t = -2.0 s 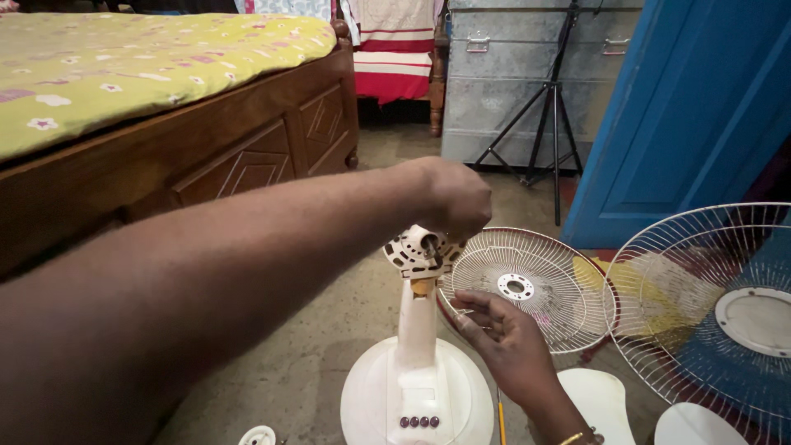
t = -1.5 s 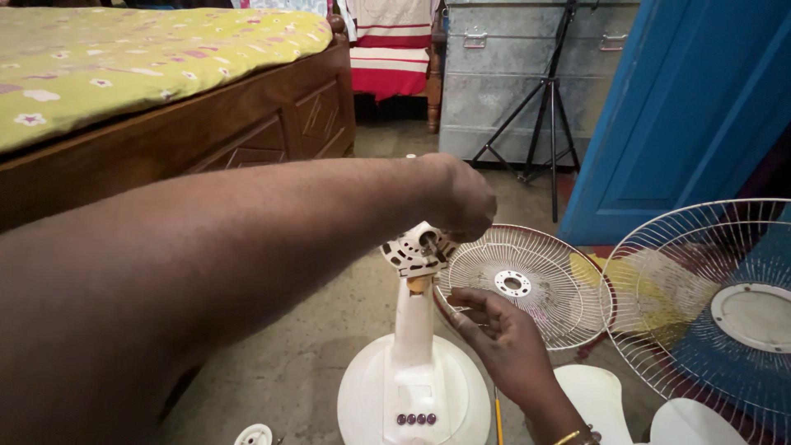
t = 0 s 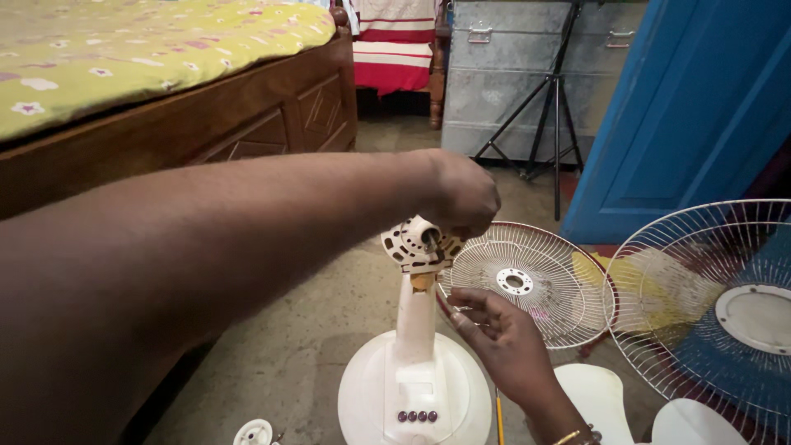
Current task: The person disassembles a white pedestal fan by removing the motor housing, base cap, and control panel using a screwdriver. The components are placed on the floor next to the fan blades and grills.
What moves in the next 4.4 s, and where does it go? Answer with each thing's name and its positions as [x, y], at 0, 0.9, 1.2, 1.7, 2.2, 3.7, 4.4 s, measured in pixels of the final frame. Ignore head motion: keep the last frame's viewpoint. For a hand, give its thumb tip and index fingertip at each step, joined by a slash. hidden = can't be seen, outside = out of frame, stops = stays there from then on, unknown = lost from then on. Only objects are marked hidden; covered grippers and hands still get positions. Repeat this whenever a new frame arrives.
left hand: [453, 230]/[459, 233] [448, 231]/[453, 237] [458, 232]/[463, 233] [448, 230]/[457, 227] [453, 163]/[457, 193] stops
right hand: [456, 320]/[455, 297] [458, 317]/[459, 293] [470, 304]/[473, 271] [484, 294]/[484, 267] [476, 277]/[477, 266] [457, 240]/[462, 225] [456, 241]/[464, 222]

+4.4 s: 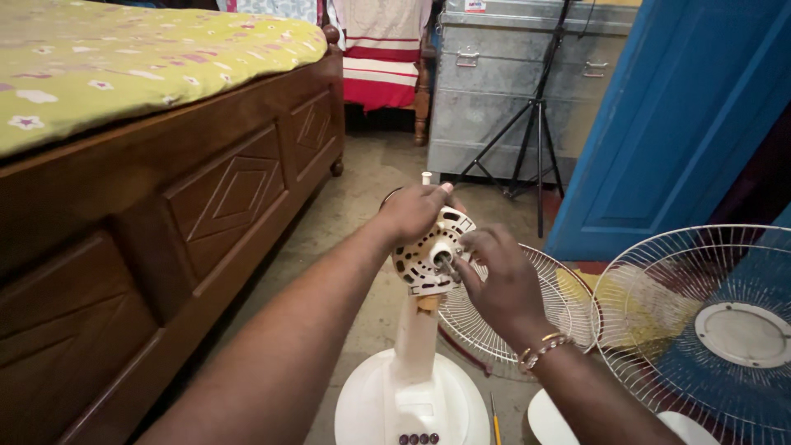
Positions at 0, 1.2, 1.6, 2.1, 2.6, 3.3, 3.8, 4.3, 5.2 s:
white fan body with motor housing: [425, 303] [424, 306] [427, 305] [425, 306] [425, 305] [425, 306] [422, 302] [451, 303] [442, 302]
small metal screw: hidden hidden hidden hidden hidden hidden [437, 323] outside hidden
left hand: [447, 184]/[458, 213] [446, 185]/[458, 214] [448, 186]/[460, 215] [446, 186]/[458, 215] [446, 186]/[458, 217] [445, 186]/[456, 215] [447, 180]/[455, 206] [484, 196]/[483, 180] [475, 203]/[487, 193]
right hand: [457, 262]/[464, 244] [455, 260]/[462, 249] [458, 261]/[463, 252] [456, 264]/[462, 251] [456, 262]/[464, 252] [454, 260]/[459, 249] [437, 337]/[443, 331] outside [381, 392]/[385, 389]

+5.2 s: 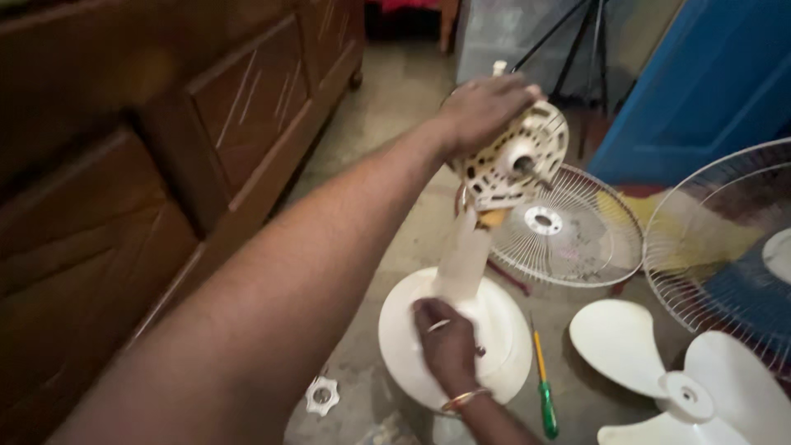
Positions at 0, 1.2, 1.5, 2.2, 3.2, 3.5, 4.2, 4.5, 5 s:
white fan body with motor housing: [484, 219] [471, 226] stops
left hand: [535, 105]/[547, 94] [527, 95]/[507, 113] [525, 99]/[506, 117] stops
right hand: [416, 307]/[418, 305] [496, 193]/[515, 192] [495, 194]/[508, 201] [497, 188]/[515, 199] [495, 188]/[511, 197] [493, 193]/[508, 195] stops

